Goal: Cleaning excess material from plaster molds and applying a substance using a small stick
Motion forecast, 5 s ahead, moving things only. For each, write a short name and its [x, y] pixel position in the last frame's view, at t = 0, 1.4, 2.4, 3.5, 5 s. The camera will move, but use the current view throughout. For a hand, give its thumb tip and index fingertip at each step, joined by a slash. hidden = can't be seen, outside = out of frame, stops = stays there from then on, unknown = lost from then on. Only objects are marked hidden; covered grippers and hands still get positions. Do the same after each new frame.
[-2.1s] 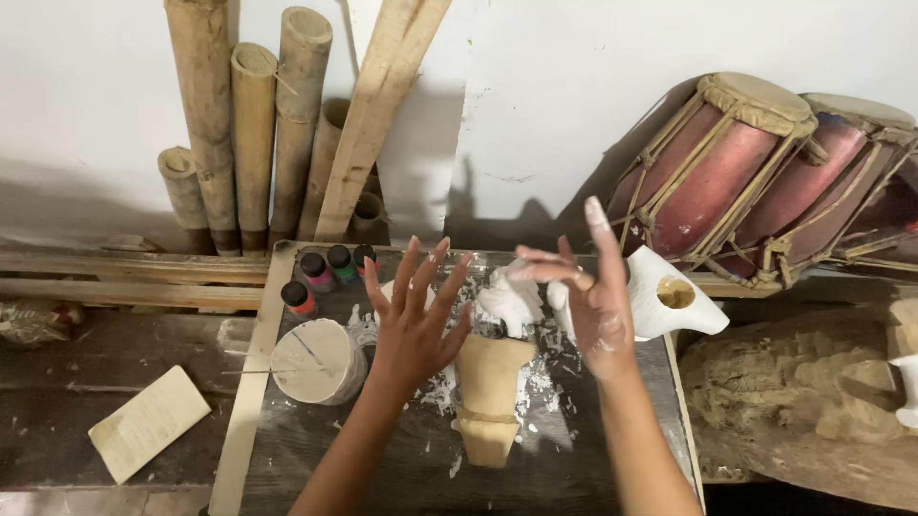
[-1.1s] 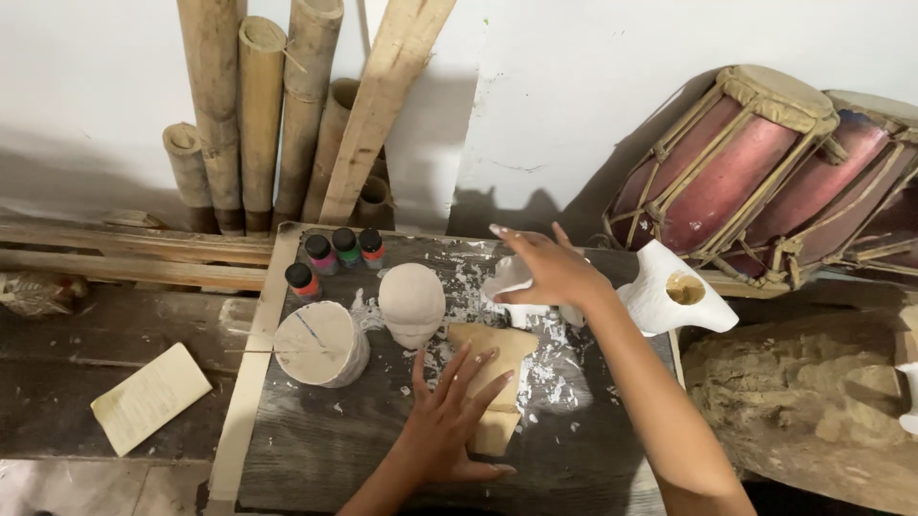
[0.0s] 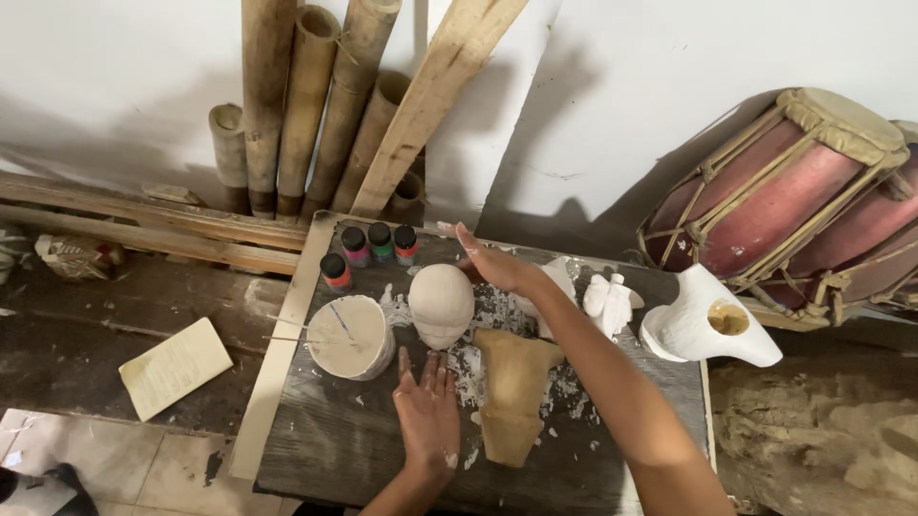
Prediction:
tan wooden torso piece: [514, 390] [514, 390] [514, 390] [513, 388] [507, 371]
left hand: [402, 374]/[398, 349] [411, 366]/[410, 339] [416, 328]/[409, 316] [507, 405]/[470, 340] [516, 389]/[493, 332]
right hand: [462, 227]/[436, 225] [465, 225]/[446, 199] [461, 202]/[458, 197] [537, 396]/[567, 365] [575, 323]/[581, 315]

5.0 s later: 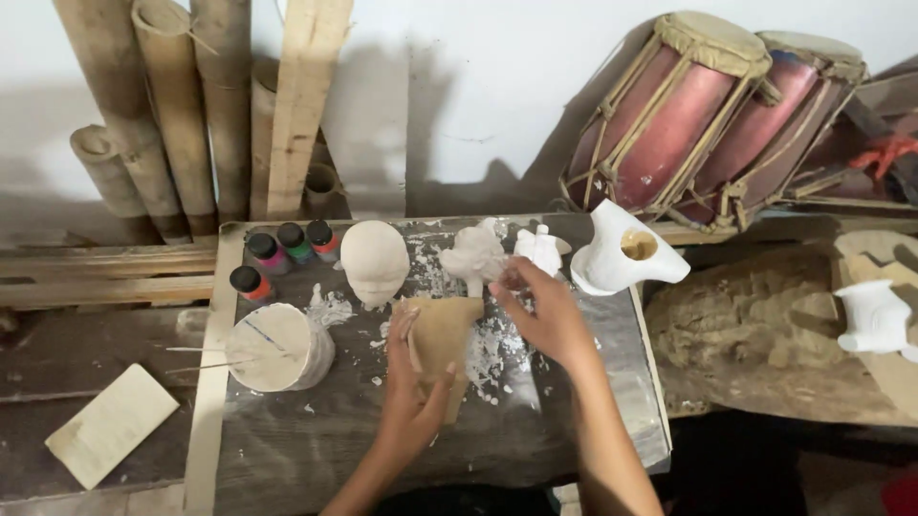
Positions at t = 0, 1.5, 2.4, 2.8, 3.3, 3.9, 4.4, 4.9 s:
tan wooden torso piece: [442, 348] [434, 355] [440, 356] [439, 355] [424, 362] stops
white carved puppet head with headdress: [476, 258] [476, 258] [476, 258] [476, 258] [470, 263] [469, 262] [469, 266] [507, 355]
left hand: [448, 365]/[414, 314] [460, 416]/[413, 329] [491, 352]/[439, 273] [455, 367]/[439, 278] [437, 377]/[389, 295] [437, 377]/[376, 300] [436, 376]/[380, 300] [441, 373]/[388, 300]
right hand: [494, 288]/[500, 278] [448, 273]/[439, 249] [471, 213]/[478, 195] [456, 260]/[471, 199] [467, 316]/[463, 196] [467, 318]/[465, 202] [470, 320]/[455, 209] [524, 411]/[497, 299]

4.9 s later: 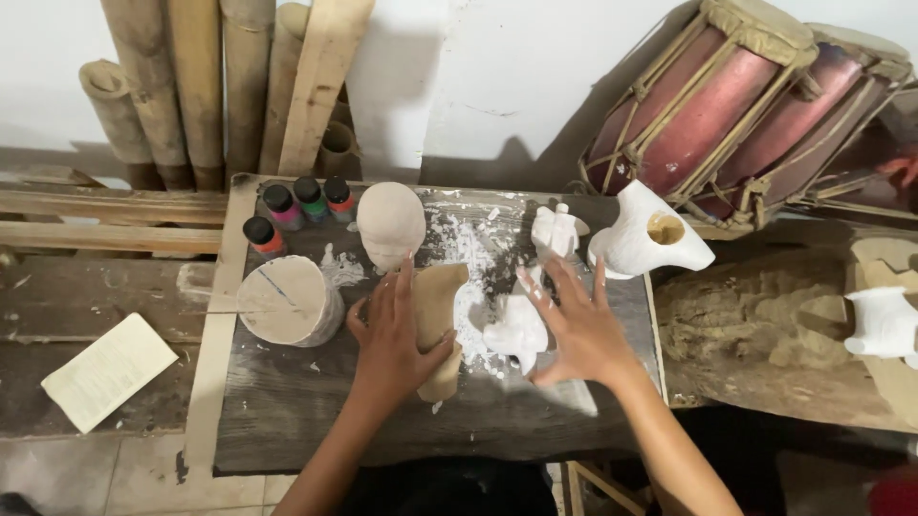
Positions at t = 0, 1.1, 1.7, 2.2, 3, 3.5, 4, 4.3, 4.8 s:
tan wooden torso piece: [438, 324] [467, 303] [452, 304] [452, 293] [437, 292] [419, 306] stops
plastic cup of plaster mixture: [287, 302] [287, 302] [287, 302] [287, 302] [287, 302] [309, 304] [368, 302] [370, 295] [369, 287]
thin plaster-coated brush stick: [277, 288] [277, 288] [277, 288] [277, 288] [277, 288] [277, 288] [352, 286] [363, 279] [374, 265]
left hand: [453, 337]/[405, 259] [490, 290]/[492, 218] [469, 377]/[428, 313] [449, 357]/[425, 296] [336, 343]/[211, 341] [345, 329]/[215, 317] [391, 327]/[277, 282] [398, 319]/[285, 266] [395, 326]/[289, 267]
right hand: [533, 382]/[516, 267] [535, 390]/[549, 267] [466, 262]/[465, 244] [461, 257]/[477, 262] [451, 259]/[454, 255] [400, 284]/[400, 275] [360, 276]/[356, 275] [372, 263]/[380, 267] [379, 274]/[387, 270]

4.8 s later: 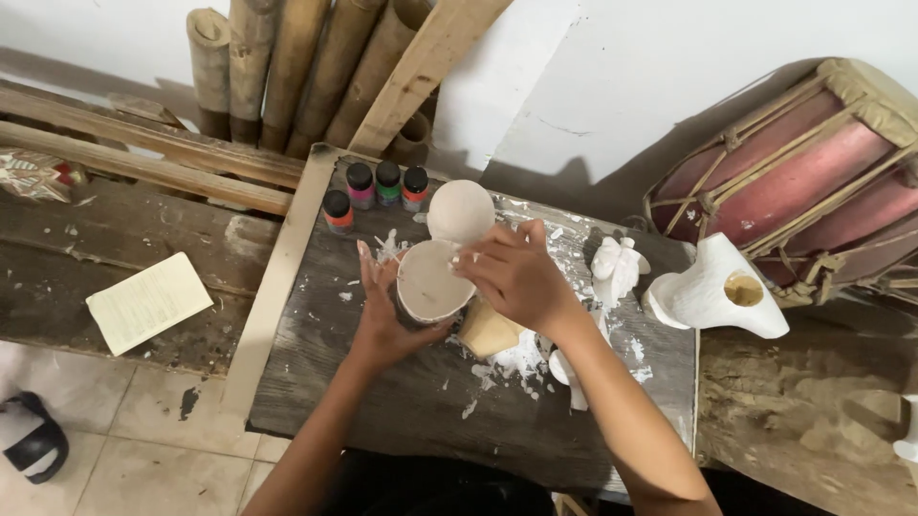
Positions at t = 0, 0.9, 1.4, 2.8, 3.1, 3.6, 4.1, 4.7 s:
thin plaster-coated brush stick: [453, 265] [454, 279] [474, 276] [586, 285] [579, 295] stops
left hand: [448, 325]/[362, 247] [454, 329]/[392, 253] [451, 332]/[404, 252] [477, 375]/[485, 342] stops
right hand: [456, 274]/[461, 271] [455, 280]/[454, 278] [504, 264]/[506, 248] [642, 275]/[642, 278] [617, 283]/[617, 282] [612, 276]/[611, 276] [607, 281]/[604, 279] [604, 279]/[603, 276]

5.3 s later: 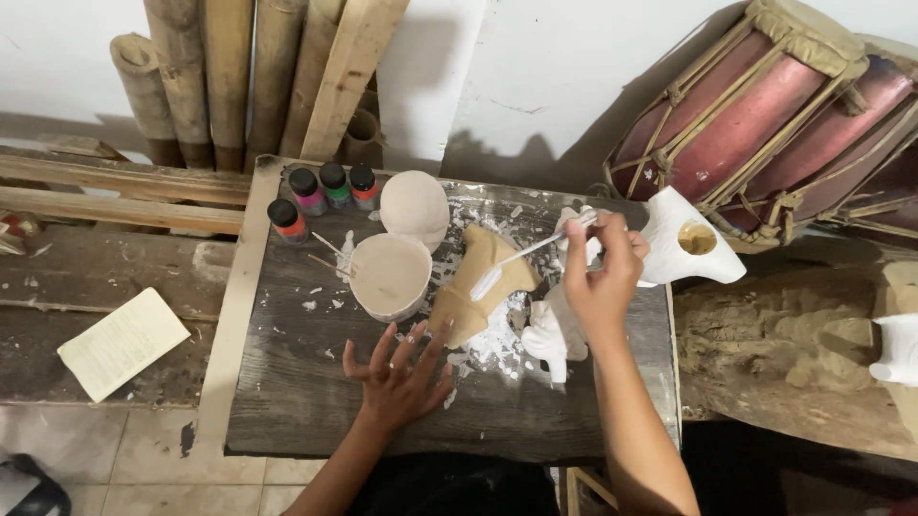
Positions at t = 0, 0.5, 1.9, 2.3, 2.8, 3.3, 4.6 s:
thin plaster-coated brush stick: [532, 248] [528, 245] [538, 271] [524, 293] [418, 258] hidden [398, 268]
left hand: [447, 360]/[448, 326] [445, 361]/[447, 327] [446, 362]/[446, 326] [445, 361]/[445, 327] [448, 359]/[449, 326] [414, 338]/[332, 318] [408, 318]/[312, 234]
right hand: [570, 229]/[577, 228] [560, 223]/[561, 224] [573, 314]/[577, 303] [553, 341]/[553, 337] [431, 267]/[422, 260] [394, 268]/[391, 273] [405, 269]/[413, 279]

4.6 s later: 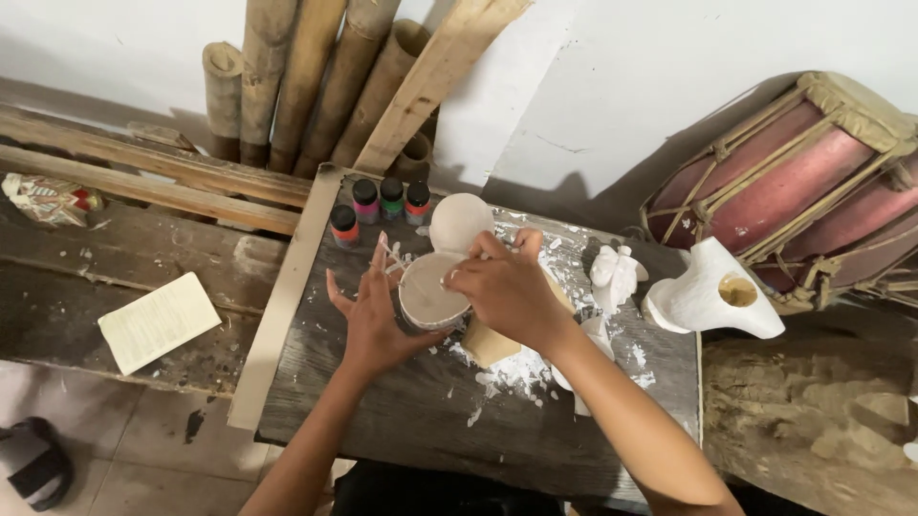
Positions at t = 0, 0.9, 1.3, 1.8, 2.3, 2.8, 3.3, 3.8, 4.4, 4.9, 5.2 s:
thin plaster-coated brush stick: [448, 281] [435, 288] [437, 274] [436, 265] [443, 258] [441, 255] [469, 263] [442, 265] [440, 276] [448, 269] [447, 273]
left hand: [449, 330]/[375, 239] [454, 330]/[380, 228] [450, 327]/[420, 261] [437, 333]/[364, 213] [413, 281]/[383, 210] [411, 257]/[403, 244] [419, 272]/[419, 230] [445, 274]/[392, 186] [451, 346]/[373, 237] [453, 330]/[377, 237] [452, 329]/[379, 238]
right hand: [455, 282]/[460, 293] [442, 288]/[445, 293] [438, 275]/[433, 285] [449, 268]/[448, 275] [456, 271]/[455, 277] [454, 271]/[453, 274] [472, 260]/[468, 247] [430, 271]/[436, 259] [443, 272]/[449, 273] [456, 269]/[456, 265] [444, 285]/[447, 294]

